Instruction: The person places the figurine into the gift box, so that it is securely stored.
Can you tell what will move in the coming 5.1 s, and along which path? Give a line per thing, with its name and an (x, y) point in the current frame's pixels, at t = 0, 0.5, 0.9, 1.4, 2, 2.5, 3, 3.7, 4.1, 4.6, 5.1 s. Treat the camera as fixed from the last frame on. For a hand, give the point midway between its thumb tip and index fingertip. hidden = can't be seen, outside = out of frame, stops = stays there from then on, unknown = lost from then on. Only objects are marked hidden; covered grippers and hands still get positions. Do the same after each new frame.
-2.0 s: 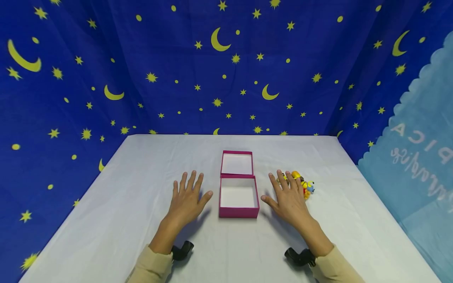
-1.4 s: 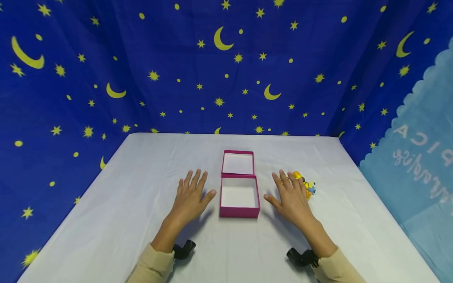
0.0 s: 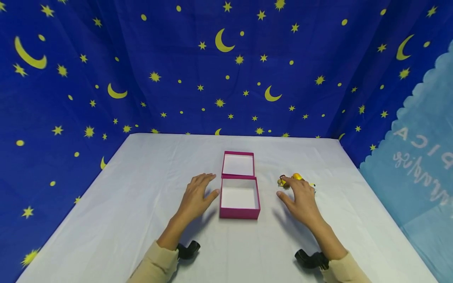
left hand: (215, 183) (219, 185) (220, 186) (221, 188) (223, 190) stops

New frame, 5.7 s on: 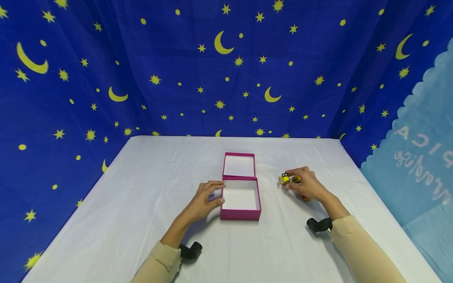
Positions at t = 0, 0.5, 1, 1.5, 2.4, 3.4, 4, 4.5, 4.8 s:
yellow Minion figurine with goggles: (285, 179) (284, 178) (280, 177) (278, 177) (273, 179) (262, 183) (256, 186) (253, 187) (251, 188)
right hand: (284, 179) (282, 179) (278, 178) (277, 178) (271, 180) (260, 184) (254, 188) (252, 188) (249, 189)

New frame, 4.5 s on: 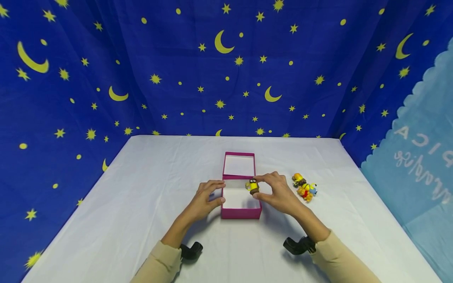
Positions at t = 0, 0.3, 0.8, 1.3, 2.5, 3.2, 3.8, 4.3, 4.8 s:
yellow Minion figurine with goggles: (253, 186) (251, 187) (248, 189) (244, 191) (236, 194) (233, 196) (231, 200) stops
right hand: (252, 187) (249, 188) (246, 190) (242, 192) (234, 195) (232, 198) (231, 201) stops

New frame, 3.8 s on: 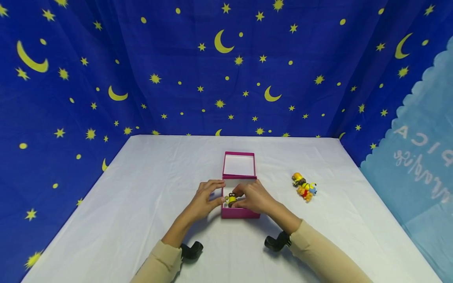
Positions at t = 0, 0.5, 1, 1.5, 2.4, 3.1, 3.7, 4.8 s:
right hand: (231, 201) (230, 202) (230, 203) (231, 204) (231, 203) (232, 197) (242, 190) (266, 185)

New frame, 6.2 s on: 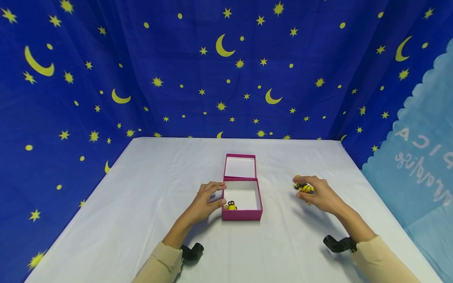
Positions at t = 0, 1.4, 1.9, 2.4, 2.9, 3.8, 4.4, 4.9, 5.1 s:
Winnie the Pooh figurine: (306, 195) (306, 195) (306, 195) (305, 195) (304, 196) (303, 201) stops
right hand: (293, 188) (303, 196) (305, 195) (301, 194) (299, 196) (301, 201) stops

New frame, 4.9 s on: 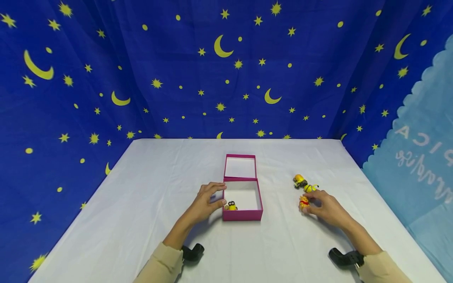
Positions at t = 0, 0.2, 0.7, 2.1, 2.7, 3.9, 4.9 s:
Winnie the Pooh figurine: (304, 204) (304, 201) (301, 196) (294, 191) (291, 190) (285, 188) (279, 185)
right hand: (302, 203) (302, 201) (299, 195) (293, 190) (289, 189) (282, 187) (277, 186)

